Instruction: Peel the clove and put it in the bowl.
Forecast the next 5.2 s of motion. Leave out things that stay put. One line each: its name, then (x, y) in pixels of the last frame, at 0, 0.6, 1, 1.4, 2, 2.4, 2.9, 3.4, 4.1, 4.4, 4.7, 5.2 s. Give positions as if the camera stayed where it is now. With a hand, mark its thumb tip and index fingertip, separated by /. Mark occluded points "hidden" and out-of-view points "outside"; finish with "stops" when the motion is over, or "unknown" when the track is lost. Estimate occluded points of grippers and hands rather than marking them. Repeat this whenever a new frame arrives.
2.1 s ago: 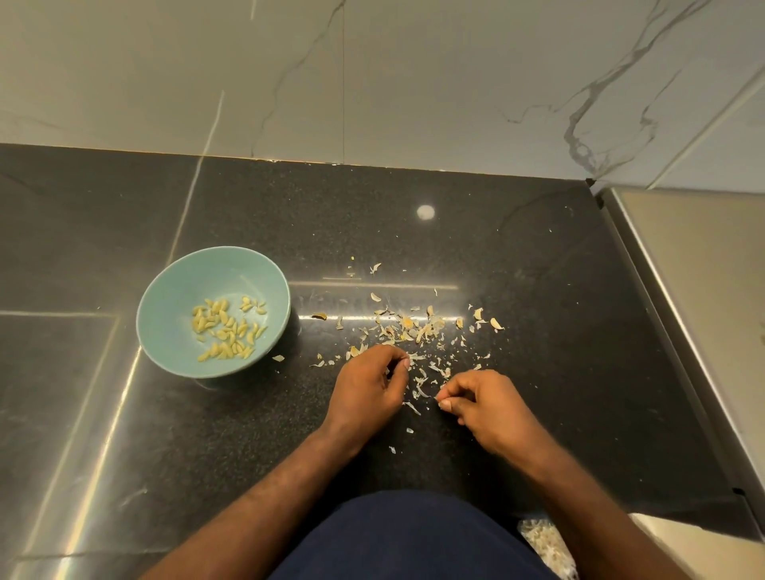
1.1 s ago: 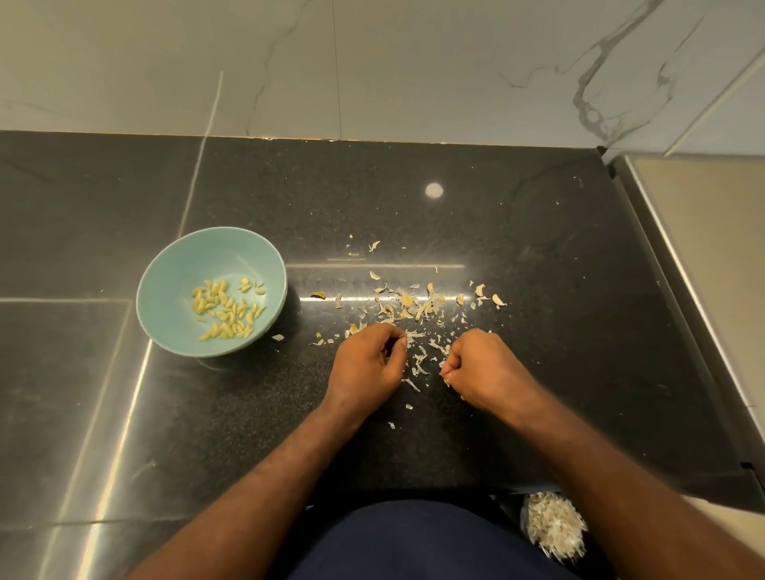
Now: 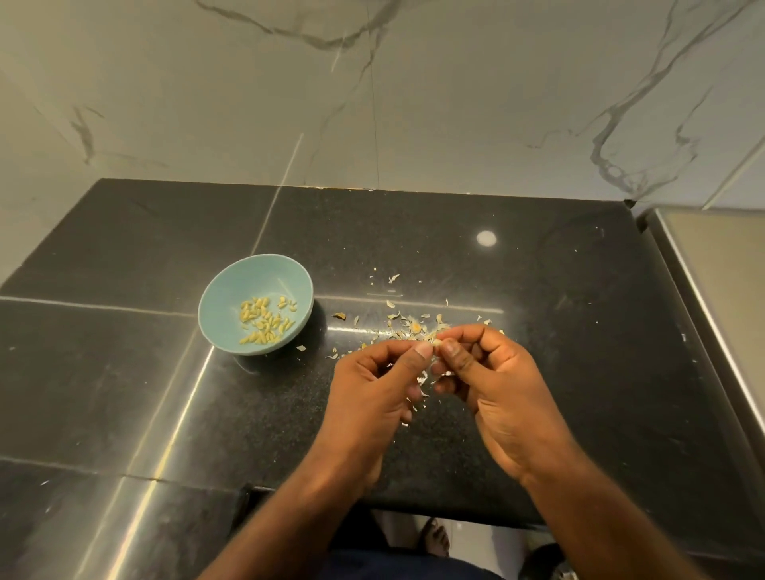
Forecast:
small garlic clove: (435, 343) (391, 313) (387, 318) (395, 322) (399, 303) (396, 311) (390, 314) (390, 310) (390, 315) (407, 315) (404, 319) (395, 318)
left hand: (423, 350)/(432, 352) (388, 320)/(399, 320) (386, 321)/(389, 325) (390, 321)/(391, 331) (385, 308)/(392, 318) (390, 313)/(395, 313) (386, 317)/(393, 320) (391, 312)/(396, 317) (388, 316)/(394, 325) (387, 305)/(390, 314) (400, 325)/(409, 319) (398, 327)/(401, 329)
right hand: (447, 352)/(436, 340) (390, 319)/(389, 308) (385, 327)/(387, 313) (399, 326)/(392, 322) (406, 309)/(401, 298) (399, 317)/(395, 304) (393, 318)/(389, 306) (392, 316)/(390, 303) (398, 323)/(393, 311) (412, 316)/(413, 307) (408, 324)/(406, 312) (399, 328)/(396, 314)

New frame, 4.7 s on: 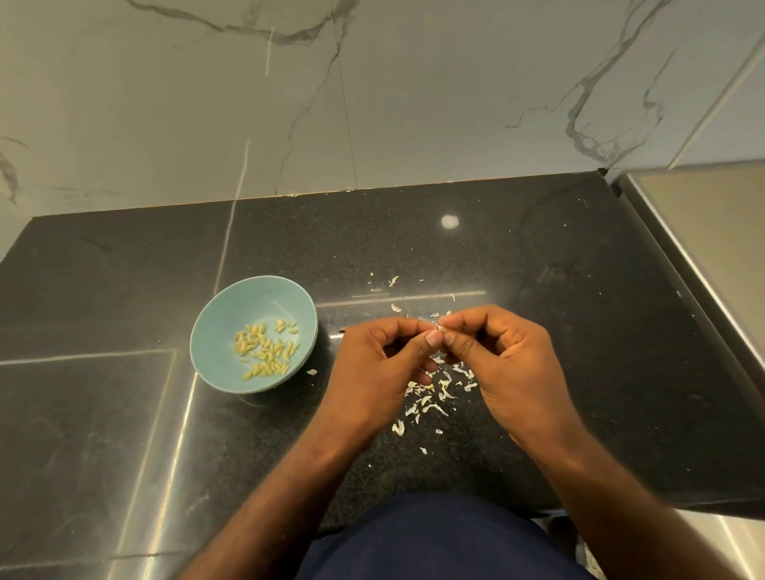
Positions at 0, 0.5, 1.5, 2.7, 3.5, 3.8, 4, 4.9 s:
small garlic clove: (439, 330) (429, 330) (410, 321) (431, 312) (454, 284) (438, 323) (435, 351) (450, 344)
left hand: (435, 337)/(443, 330) (432, 340)/(436, 341) (414, 329)/(415, 334) (425, 321)/(419, 317) (454, 283)/(456, 293) (441, 326)/(445, 345) (430, 350)/(436, 361) (446, 344)/(446, 348)
right hand: (443, 335)/(441, 323) (436, 341)/(432, 328) (419, 324)/(404, 316) (439, 322)/(435, 308) (457, 288)/(448, 278) (444, 328)/(440, 320) (443, 354)/(437, 346) (460, 345)/(447, 331)

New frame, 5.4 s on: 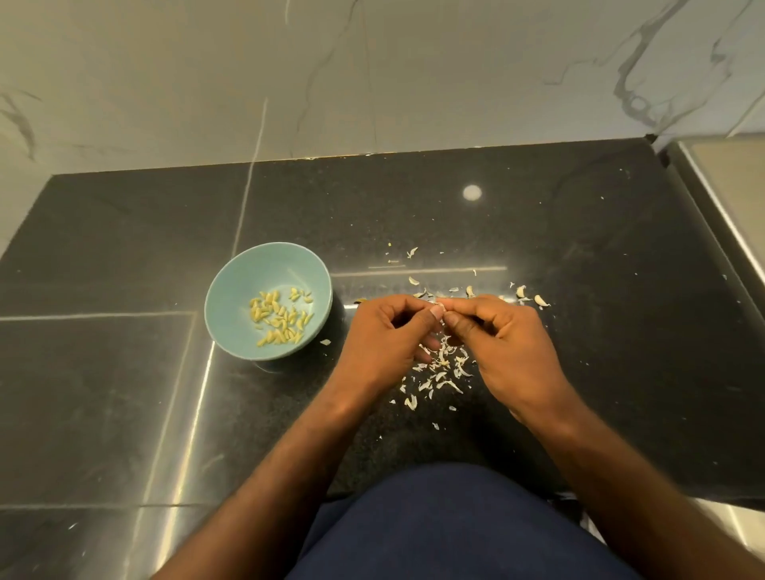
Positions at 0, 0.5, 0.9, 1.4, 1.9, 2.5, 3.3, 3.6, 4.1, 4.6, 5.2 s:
small garlic clove: (439, 307) (443, 303) (447, 308) (446, 308) (444, 310) (448, 308) (441, 314) (440, 314) (447, 318) (453, 320) (455, 318)
left hand: (437, 309)/(443, 317) (435, 302)/(441, 309) (437, 302)/(445, 311) (430, 298)/(435, 306) (439, 316)/(443, 305) (439, 315)/(453, 308) (439, 320)/(447, 315) (426, 314)/(433, 314) (452, 320)/(463, 306) (452, 325)/(453, 327) (437, 313)/(450, 321)
right hand: (445, 315)/(435, 296) (449, 312)/(445, 302) (452, 309)/(446, 301) (452, 308)/(447, 302) (446, 315)/(442, 311) (477, 305)/(469, 313) (446, 320)/(441, 302) (451, 311)/(446, 311) (453, 320)/(447, 310) (461, 320)/(454, 314) (471, 321)/(460, 311)

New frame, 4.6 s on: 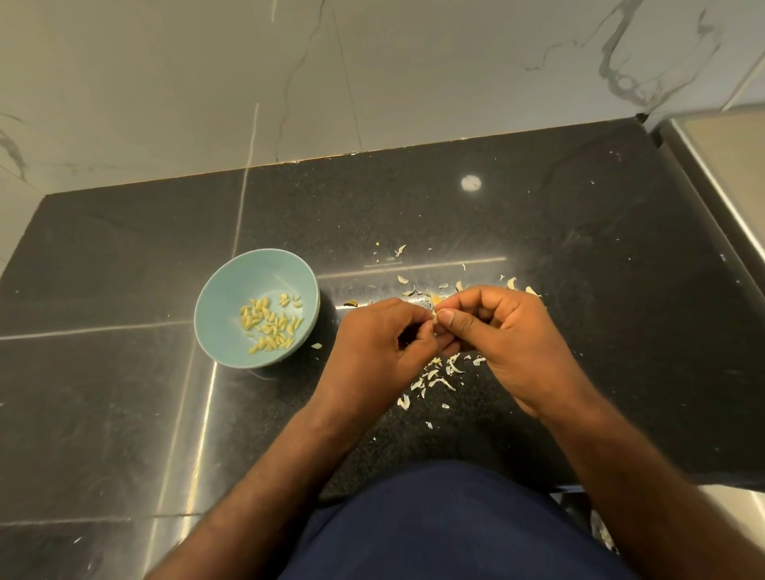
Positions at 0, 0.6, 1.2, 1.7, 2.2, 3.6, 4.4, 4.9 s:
small garlic clove: (435, 318) (435, 317) (441, 347) (412, 368) hidden hidden hidden hidden
curved garlic clove: (532, 292) (532, 292) (532, 292) (532, 292) (532, 292) (453, 365) (428, 321) (405, 279)
left hand: (433, 324)/(435, 325) (417, 313)/(432, 320) (433, 349)/(441, 355) (350, 373)/(369, 381) (370, 333)/(381, 355) (415, 331)/(418, 325) (418, 331)/(416, 340) (401, 286)/(407, 280)
right hand: (443, 318)/(435, 312) (450, 319)/(440, 310) (450, 354)/(438, 340) (409, 332)/(389, 341) (361, 266)/(358, 301) (460, 364)/(453, 368) (469, 351)/(459, 357) (416, 281)/(400, 273)

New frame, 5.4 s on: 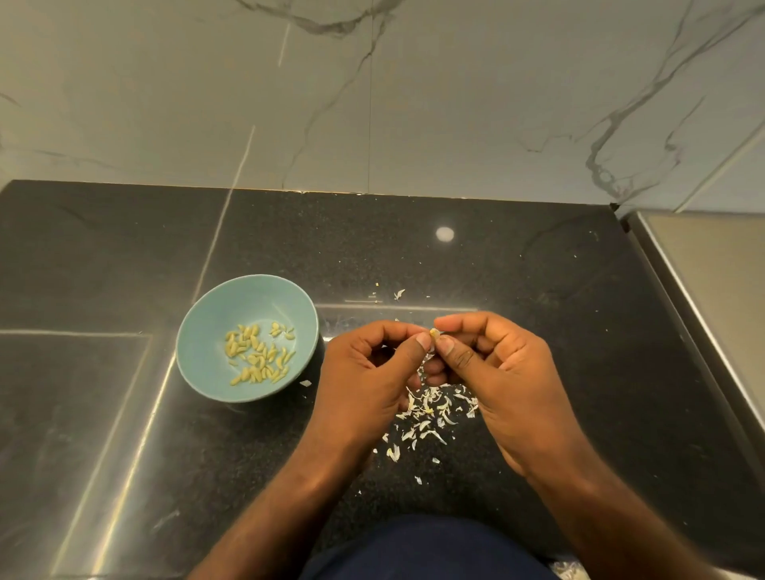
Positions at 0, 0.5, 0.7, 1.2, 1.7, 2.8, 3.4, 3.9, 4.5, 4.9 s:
curved garlic clove: (434, 334) (430, 331) (430, 333) (440, 345) (440, 338) (425, 339) (432, 339) (438, 346) (440, 348) (436, 354)
left hand: (424, 339)/(432, 340) (431, 339)/(434, 330) (429, 341)/(432, 331) (429, 351)/(434, 341) (432, 344)/(434, 332) (416, 345)/(434, 337) (429, 344)/(441, 338) (437, 347)/(448, 352) (432, 349)/(443, 352) (430, 353)/(439, 356)
right hand: (439, 342)/(433, 326) (436, 337)/(430, 329) (436, 339)/(430, 340) (444, 350)/(440, 354) (439, 337)/(438, 347) (439, 341)/(440, 330) (436, 348)/(436, 340) (440, 356)/(440, 343) (443, 359)/(442, 347) (439, 363)/(438, 349)

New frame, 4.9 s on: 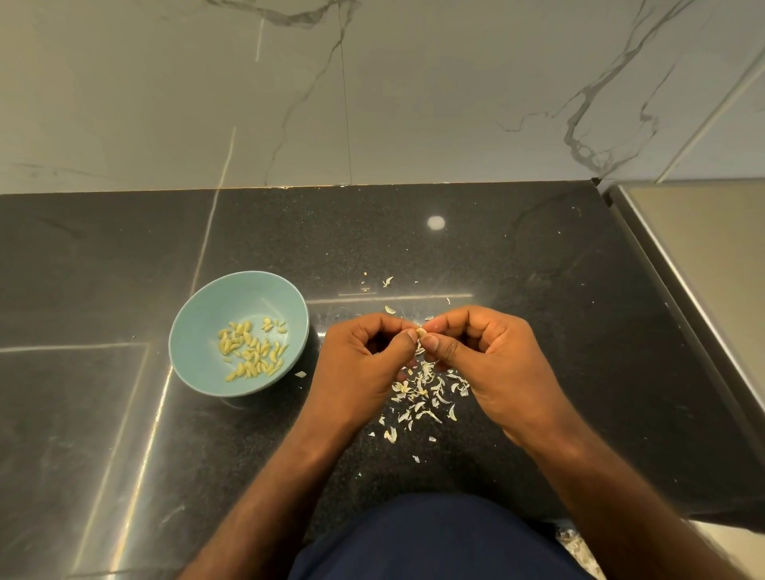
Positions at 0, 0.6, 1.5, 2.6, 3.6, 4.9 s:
curved garlic clove: (421, 332) (442, 312) (429, 335) (407, 313) (418, 332) (420, 326)
left hand: (415, 332)/(424, 335) (394, 326)/(402, 330) (423, 340)/(429, 331) (404, 321)/(415, 321) (419, 338)/(425, 324) (411, 334)/(420, 322)
right hand: (425, 342)/(423, 328) (453, 319)/(443, 306) (432, 336)/(429, 334) (440, 322)/(440, 335) (425, 341)/(413, 336) (433, 344)/(430, 321)

